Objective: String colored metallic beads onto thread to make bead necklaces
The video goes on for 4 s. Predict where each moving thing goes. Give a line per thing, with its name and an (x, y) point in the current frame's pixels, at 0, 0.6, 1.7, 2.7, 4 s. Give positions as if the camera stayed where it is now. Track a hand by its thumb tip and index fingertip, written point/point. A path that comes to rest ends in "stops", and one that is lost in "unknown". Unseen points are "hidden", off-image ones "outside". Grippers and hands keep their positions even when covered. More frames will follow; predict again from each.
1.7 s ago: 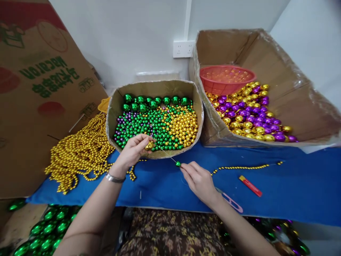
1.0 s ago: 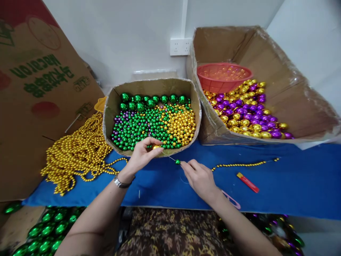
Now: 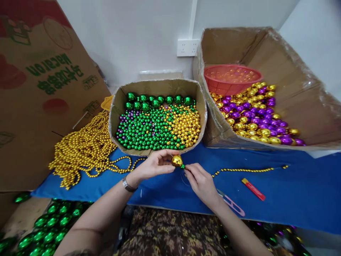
long beading needle: (177, 163) (180, 160) (175, 151) (174, 153) (188, 155)
large gold bead: (177, 161) (182, 160) (179, 154) (180, 157) (193, 171)
left hand: (175, 168)/(179, 154) (146, 129)/(148, 127) (163, 136)/(166, 134) (164, 140)/(168, 142) (161, 115)/(162, 112)
right hand: (187, 170)/(183, 168) (190, 169)/(186, 166) (189, 166)/(185, 164) (190, 169)/(186, 166) (191, 164)/(185, 165)

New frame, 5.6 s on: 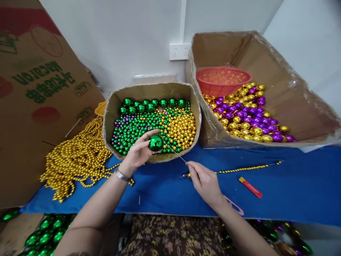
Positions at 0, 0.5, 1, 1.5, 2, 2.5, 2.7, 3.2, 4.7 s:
long beading needle: (177, 154) (177, 157) (177, 162) (177, 162) (178, 160) (179, 164) (178, 164) (179, 166) (176, 157)
large green bead: (156, 143) (154, 146) (165, 153) (163, 153) (158, 151) (165, 158) (165, 156) (168, 157) (183, 166)
left hand: (151, 141)/(158, 131) (151, 144)/(158, 135) (166, 157)/(167, 144) (165, 155)/(163, 143) (166, 158)/(165, 142) (172, 168)/(170, 147) (171, 163)/(167, 146) (170, 161)/(169, 146) (165, 144)/(167, 141)
right hand: (190, 168)/(185, 163) (191, 168)/(186, 164) (187, 169)/(182, 166) (188, 171)/(183, 167) (193, 170)/(187, 166) (191, 170)/(185, 166) (188, 172)/(183, 169) (187, 173)/(182, 172) (193, 176)/(188, 175)

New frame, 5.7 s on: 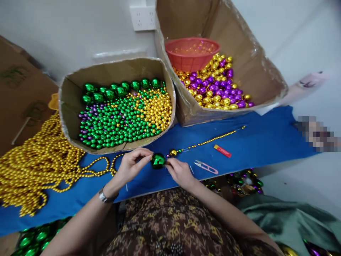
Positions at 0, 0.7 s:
right hand: (166, 164)/(165, 164) (163, 159)/(158, 157)

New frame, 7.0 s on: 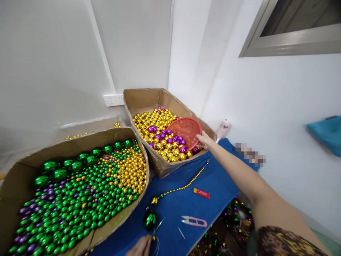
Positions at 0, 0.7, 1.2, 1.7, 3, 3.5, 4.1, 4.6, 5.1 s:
red plastic basket: (185, 133) (185, 126) (139, 123) (107, 147) hidden (192, 138) stops
long beading needle: hidden (159, 226) (160, 227) (159, 228) (154, 228) (153, 214) (151, 197) (159, 169) (138, 201)
scoop of gold and purple beads: hidden (176, 130) (116, 143) (81, 174) (92, 189) stops
right hand: (193, 133)/(194, 134) (198, 128)/(198, 126) (159, 124)/(157, 119) (125, 145)/(119, 131) unknown

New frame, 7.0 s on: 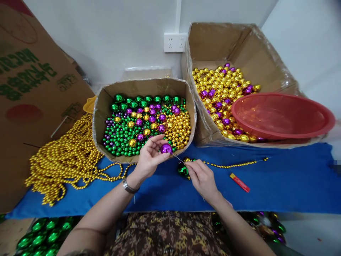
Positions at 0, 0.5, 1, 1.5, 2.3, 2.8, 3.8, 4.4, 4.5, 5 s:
long beading needle: (178, 159) (178, 159) (178, 159) (172, 149) (171, 152) (168, 152) stops
large purple bead: (166, 149) (166, 150) (165, 151) (179, 153) (179, 159) (177, 160) stops
small green bead: hidden hidden hidden hidden hidden hidden (155, 146) (171, 157) stops
left hand: (169, 154)/(163, 137) (169, 156)/(163, 137) (166, 153)/(162, 139) (160, 150)/(161, 145) (150, 150)/(152, 153) (152, 144)/(155, 142) (154, 142)/(157, 143) (142, 142)/(144, 138) (124, 134)/(125, 132) (120, 132)/(120, 132)

